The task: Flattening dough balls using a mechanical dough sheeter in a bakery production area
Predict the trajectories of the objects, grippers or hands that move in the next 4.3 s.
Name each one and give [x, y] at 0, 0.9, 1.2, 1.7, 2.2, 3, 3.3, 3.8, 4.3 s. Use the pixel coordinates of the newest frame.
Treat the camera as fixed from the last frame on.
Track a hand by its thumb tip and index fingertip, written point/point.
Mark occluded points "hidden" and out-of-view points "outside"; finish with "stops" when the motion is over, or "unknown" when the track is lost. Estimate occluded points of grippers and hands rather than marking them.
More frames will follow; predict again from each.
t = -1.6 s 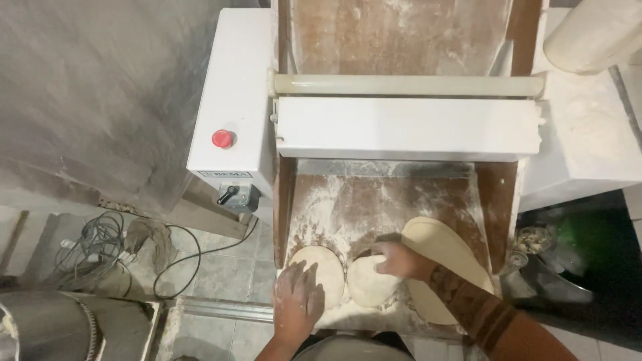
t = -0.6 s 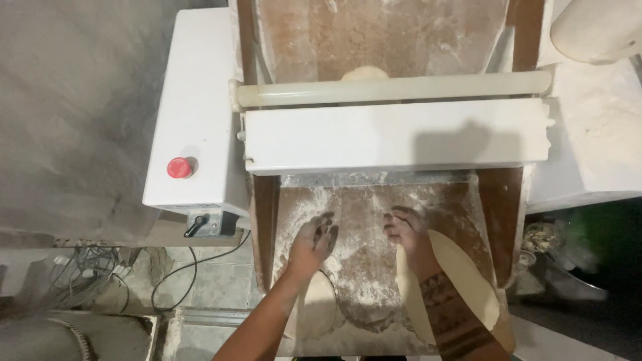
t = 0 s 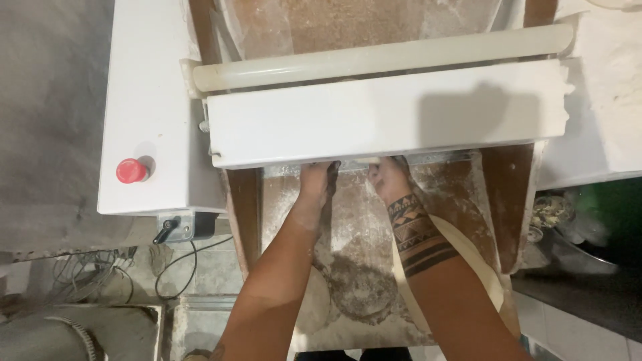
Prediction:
pale dough piece: [359, 161] [386, 229] [448, 248] [442, 275] stops
pale dough piece: [311, 299] [311, 299] [311, 299] [307, 304] [311, 299] hidden hidden [350, 185] [381, 228]
left hand: [342, 153]/[330, 149] [358, 236]/[355, 235] [413, 267]/[408, 264] [302, 287]/[289, 261] [301, 278]/[306, 243] [314, 208]/[313, 199] [323, 157]/[313, 148] [331, 204]/[327, 189] [354, 273]/[349, 246]
right hand: [378, 153]/[381, 159] [442, 236]/[438, 229] [491, 255]/[495, 241] [412, 311]/[414, 296] [381, 269]/[359, 256] [381, 249]/[376, 251] [380, 151]/[375, 149] [386, 164]/[370, 164] [415, 235]/[412, 232]

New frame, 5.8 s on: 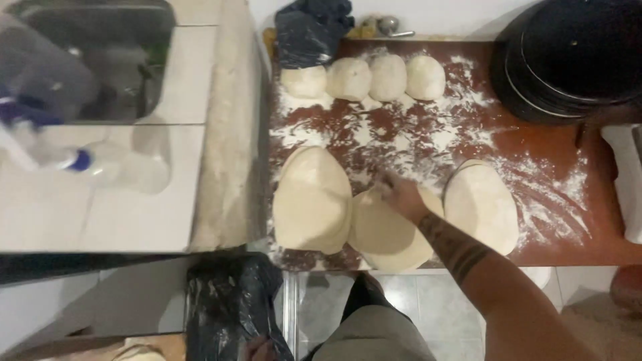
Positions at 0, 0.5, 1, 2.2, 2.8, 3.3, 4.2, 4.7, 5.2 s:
pale dough piece: [425, 77] [425, 77] [424, 73] [449, 136] [444, 137] [428, 148] outside outside outside
pale dough piece: [387, 77] [387, 77] [391, 69] [394, 137] [394, 142] [258, 247] outside outside outside
right hand: [381, 184]/[380, 180] [454, 71]/[455, 77] [428, 62]/[431, 62] [429, 126]/[432, 109] [455, 139]/[452, 131] [424, 176]/[433, 146] outside outside outside

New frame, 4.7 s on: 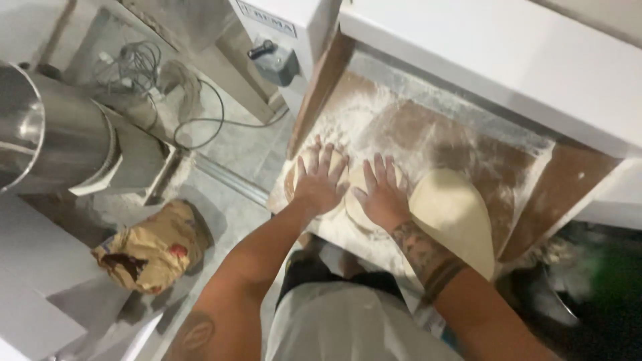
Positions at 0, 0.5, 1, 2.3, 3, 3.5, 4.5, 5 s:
pale dough piece: [375, 196] [371, 184] [369, 188] outside [473, 49] [439, 99] [439, 165] [454, 229]
left hand: [347, 189]/[346, 161] [333, 188]/[336, 171] [341, 192]/[341, 166] [312, 207]/[318, 189] [408, 79]/[401, 80] [421, 77]/[406, 79] [412, 166]/[392, 162] [348, 210]/[348, 204]
right hand: [359, 195]/[369, 168] [381, 200]/[383, 177] [344, 185]/[351, 164] outside [465, 101]/[460, 105] [438, 119]/[451, 125] [506, 183]/[502, 184] [509, 294]/[506, 293]

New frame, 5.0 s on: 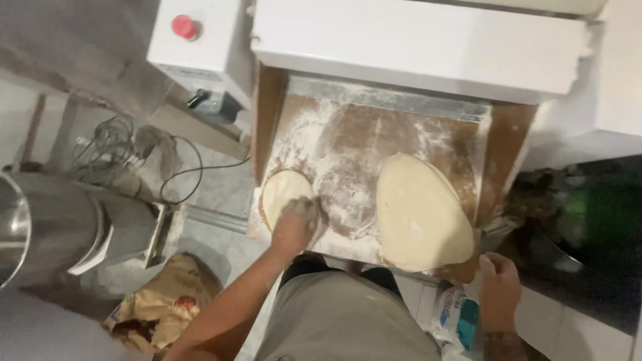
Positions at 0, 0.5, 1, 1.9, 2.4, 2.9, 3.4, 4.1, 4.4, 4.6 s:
pale dough piece: [287, 199] [292, 208] [334, 27] [369, 90] [378, 106] [401, 140] [425, 198] [416, 213] stops
left hand: [315, 220]/[314, 214] [290, 196]/[282, 186] [346, 1]/outside [354, 87]/[345, 81] [359, 91]/[352, 91] [368, 157]/[366, 156] [408, 219]/[404, 229] [333, 290]/[327, 291] [357, 301]/[355, 295] [423, 344]/[410, 332]
right hand: [480, 256]/[480, 256] [299, 205]/[313, 187] [368, 201]/[365, 200] [409, 104]/[410, 104] [401, 96]/[399, 113] [441, 164]/[445, 154] [474, 212]/[467, 212] outside outside outside

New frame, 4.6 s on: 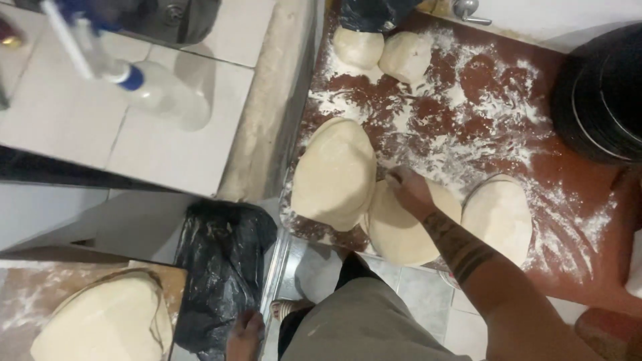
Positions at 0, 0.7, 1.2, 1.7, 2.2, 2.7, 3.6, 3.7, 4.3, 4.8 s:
pale dough piece: [406, 56] [402, 52] [420, 88] [409, 105] [402, 106] [414, 99] [416, 104] [414, 105] [411, 126] [280, 205]
left hand: [257, 311]/[257, 313] [304, 273]/[299, 270] [319, 245]/[315, 242] [308, 257]/[309, 257] [284, 310]/[283, 302] [279, 333]/[280, 329] [282, 330]/[283, 319] [284, 335]/[284, 326] [281, 325]/[282, 323] outside
right hand: [390, 178]/[388, 178] [413, 76]/[421, 36] [431, 76]/[427, 71] [390, 94]/[403, 74] [392, 95]/[403, 78] [424, 89]/[425, 81] [380, 102]/[396, 75] [387, 99]/[396, 75] [402, 121]/[400, 108] [299, 203]/[288, 203]

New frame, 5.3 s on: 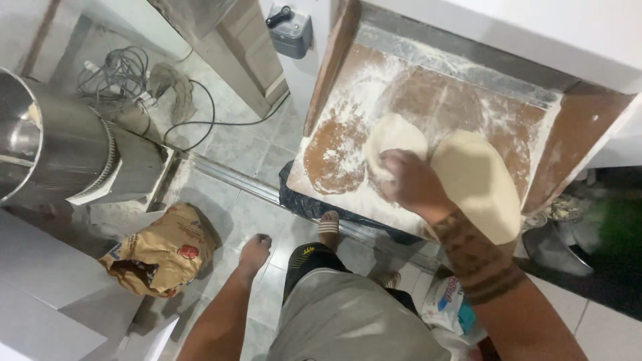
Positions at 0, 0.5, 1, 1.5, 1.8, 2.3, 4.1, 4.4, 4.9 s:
pale dough piece: [396, 148] [372, 146] [368, 134] [373, 144] [378, 140] [370, 147] [454, 54] [444, 68] [426, 127]
left hand: [269, 239]/[270, 239] [260, 272]/[265, 270] [256, 249]/[263, 246] [257, 255]/[263, 254] [257, 259]/[262, 257] [259, 255]/[262, 250] [457, 43]/[423, 47] [429, 89]/[421, 85] [403, 117]/[396, 113]
right hand: [392, 179]/[387, 165] [357, 136]/[378, 107] [381, 145]/[379, 147] [356, 141]/[370, 111] [326, 141]/[347, 116] [368, 142]/[378, 119] [419, 278]/[419, 270] [451, 143]/[416, 136] [466, 126]/[454, 123]

